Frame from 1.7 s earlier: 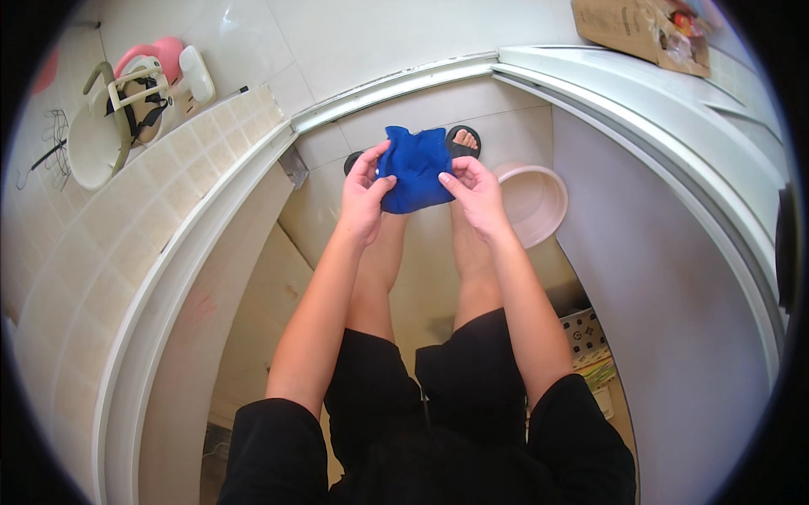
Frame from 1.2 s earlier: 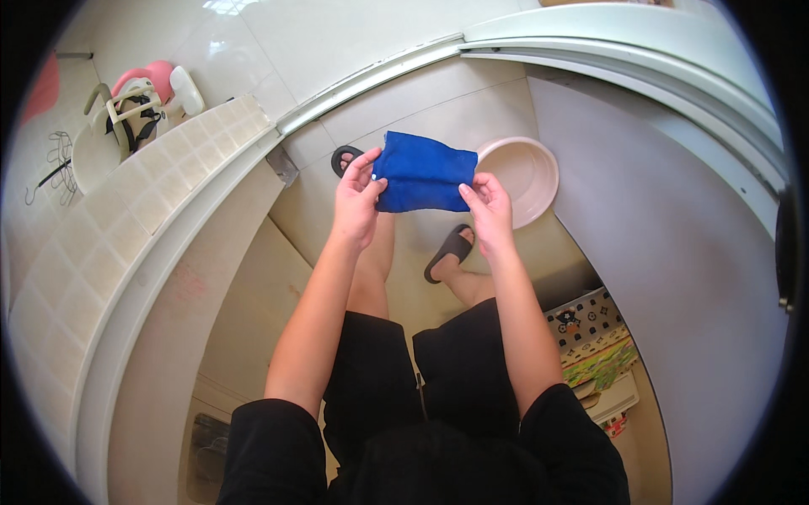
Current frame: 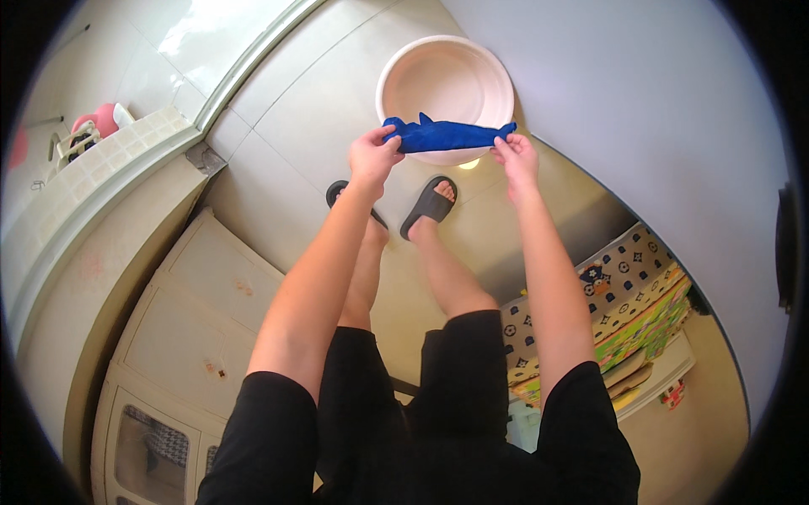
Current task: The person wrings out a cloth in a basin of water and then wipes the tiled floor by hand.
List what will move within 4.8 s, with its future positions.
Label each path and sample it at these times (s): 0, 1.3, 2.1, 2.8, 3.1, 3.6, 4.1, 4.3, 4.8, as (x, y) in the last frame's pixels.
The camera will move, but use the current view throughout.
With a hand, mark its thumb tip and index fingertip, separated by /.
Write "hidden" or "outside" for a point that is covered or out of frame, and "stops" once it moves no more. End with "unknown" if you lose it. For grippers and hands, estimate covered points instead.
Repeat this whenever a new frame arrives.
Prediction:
blue cloth: (447, 135) (440, 99) (459, 98) (457, 87) (452, 74) (455, 84) (440, 84) (437, 83) (447, 85)
left hand: (400, 137)/(394, 128) (411, 113)/(424, 107) (453, 104)/(448, 92) (457, 71)/(458, 77) (446, 45)/(454, 52) (441, 49)/(440, 46) (418, 107)/(437, 87) (413, 104)/(431, 88) (421, 88)/(433, 83)
right hand: (495, 139)/(501, 137) (460, 114)/(456, 109) (472, 87)/(469, 86) (464, 99)/(468, 92) (472, 92)/(474, 89) (480, 88)/(479, 73) (461, 107)/(451, 90) (455, 101)/(447, 81) (469, 103)/(464, 90)

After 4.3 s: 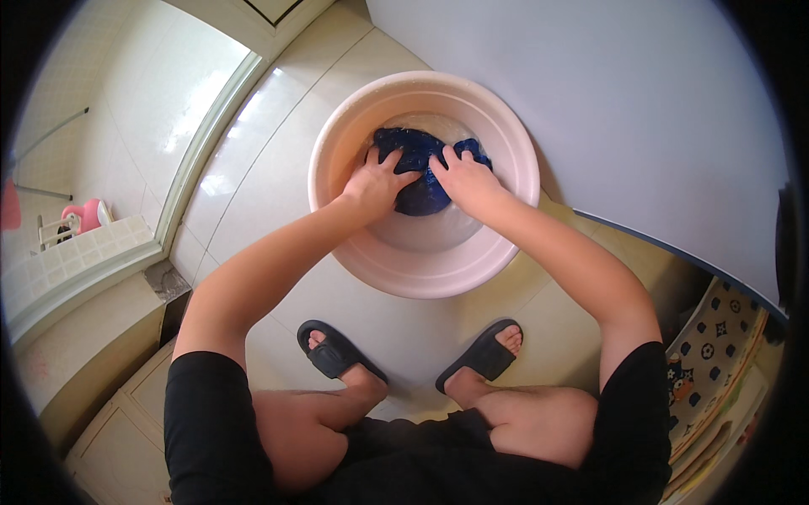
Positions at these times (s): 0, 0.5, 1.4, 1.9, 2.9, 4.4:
blue cloth: (423, 164) (432, 162) (432, 182) (425, 170) (433, 210) (440, 193)
left hand: (395, 202)/(417, 173) (393, 175)/(410, 162) (405, 165)/(414, 155) (401, 144)/(430, 147) (432, 166)/(429, 179) (450, 206)/(451, 191)
right hand: (454, 186)/(437, 159) (473, 183)/(461, 165) (455, 181)/(441, 168) (447, 162)/(438, 145) (437, 171)/(427, 191) (446, 162)/(421, 170)

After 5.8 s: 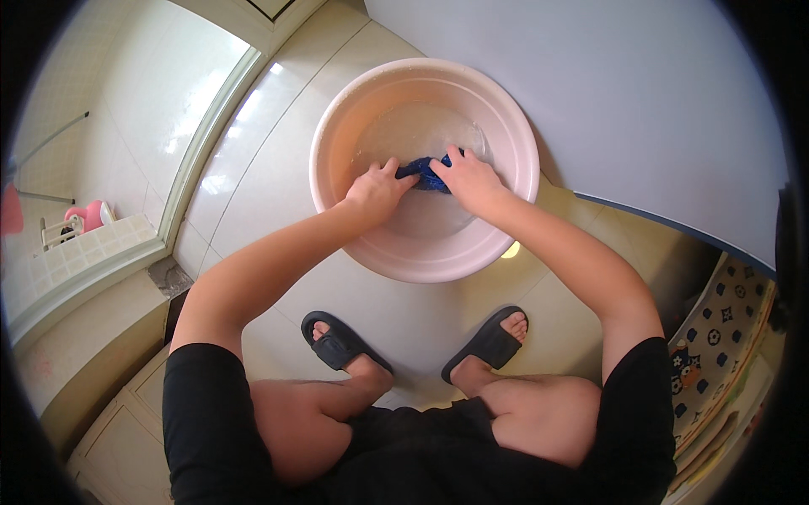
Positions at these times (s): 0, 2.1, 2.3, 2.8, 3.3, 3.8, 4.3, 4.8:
blue cloth: (427, 174) (427, 166) (427, 166) (457, 186) (445, 201) (435, 188) (436, 203) (442, 185)
left hand: (388, 197)/(412, 177) (399, 192)/(417, 167) (396, 189)/(413, 168) (461, 198)/(466, 160) (452, 162)/(447, 160) (441, 155)/(439, 149) (450, 163)/(438, 164) (449, 158)/(438, 154)
right hand: (454, 189)/(438, 166) (455, 179)/(438, 146) (451, 175)/(437, 152) (463, 131)/(426, 145) (440, 150)/(426, 159) (442, 151)/(421, 162) (440, 154)/(422, 166) (441, 131)/(432, 148)

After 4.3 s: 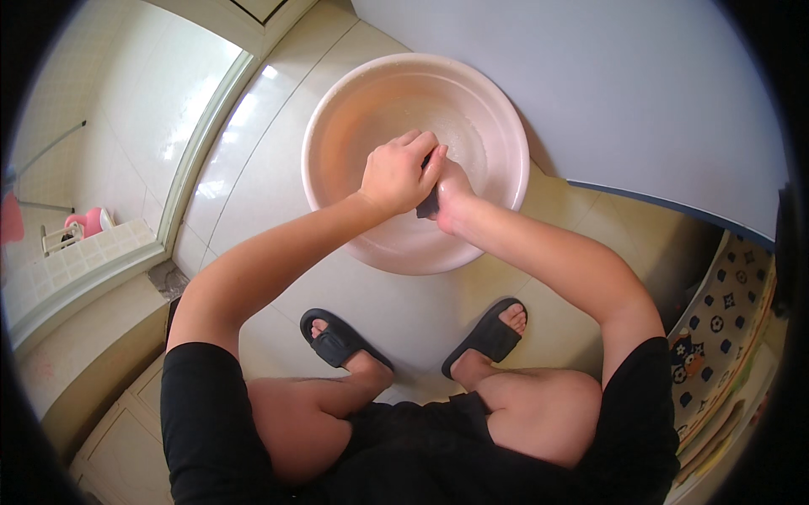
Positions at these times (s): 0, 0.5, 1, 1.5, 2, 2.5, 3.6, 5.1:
blue cloth: (429, 196) (434, 177) (404, 140) (396, 135) (370, 95) (342, 96) (388, 63) (443, 109)
left hand: (440, 154)/(429, 156) (439, 150)/(428, 147) (377, 118)/(405, 129) (373, 94)/(402, 115) (282, 37)/(368, 37) (229, 40)/(303, 10) outside/(445, 18) (391, 176)/(407, 54)
right hand: (431, 147)/(414, 160) (431, 125)/(424, 142) (428, 118)/(419, 122) (439, 121)/(424, 115) (421, 168)/(412, 144) (427, 185)/(420, 181) (413, 118)/(498, 7) (457, 108)/(414, 74)

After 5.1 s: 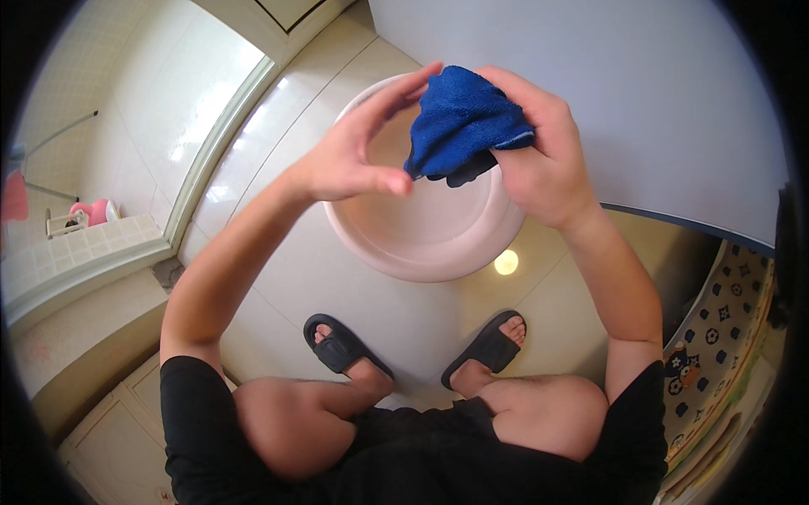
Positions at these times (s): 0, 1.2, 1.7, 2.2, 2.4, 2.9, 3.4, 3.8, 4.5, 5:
blue cloth: (464, 124) (399, 160) (414, 210) (422, 193) (427, 181) (428, 172) (418, 170) (398, 168) (406, 179) (427, 193)
left hand: (415, 181)/(429, 74) (401, 132)/(430, 145) (438, 215)/(436, 226) (412, 215)/(405, 200) (410, 199)/(405, 188) (409, 184)/(409, 168) (408, 194)/(403, 167) (392, 191)/(390, 163) (411, 166)/(427, 184) (434, 225)/(422, 218)
right hand: (476, 124)/(441, 93) (449, 220)/(411, 186) (429, 174)/(408, 160) (441, 192)/(438, 185) (445, 189)/(441, 181) (434, 190)/(436, 177) (430, 163)/(429, 156) (457, 159)/(460, 151) (440, 167)/(414, 151) (440, 188)/(441, 183)

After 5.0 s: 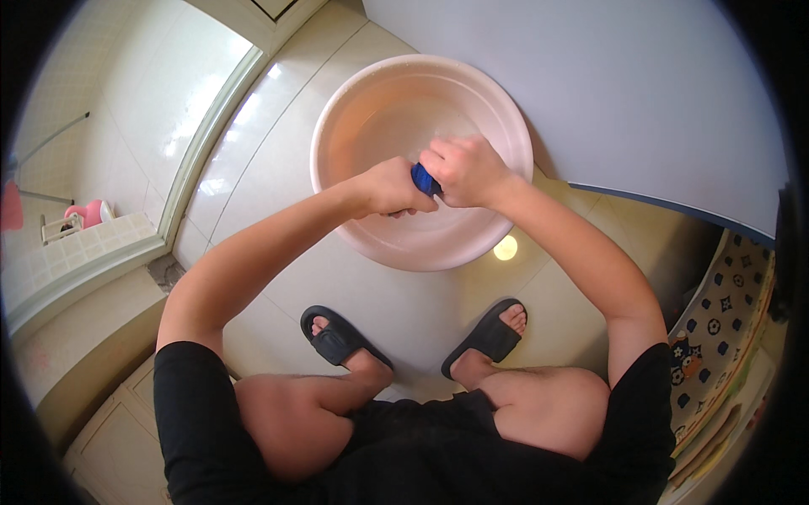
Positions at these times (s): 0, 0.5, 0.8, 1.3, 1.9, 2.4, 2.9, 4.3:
blue cloth: (423, 179) (427, 172) (423, 154) (421, 182) (420, 185) (425, 163) (423, 198) (422, 165)
left hand: (431, 212)/(419, 205) (411, 191)/(403, 179) (414, 179)/(405, 172) (431, 188)/(440, 213) (408, 204)/(398, 197) (417, 185)/(409, 176) (423, 212)/(453, 226) (408, 191)/(403, 182)
right hand: (437, 174)/(438, 168) (437, 173)/(435, 165) (445, 166)/(432, 142) (428, 160)/(408, 144) (443, 182)/(437, 180) (454, 165)/(437, 151) (429, 168)/(406, 161) (438, 163)/(437, 155)

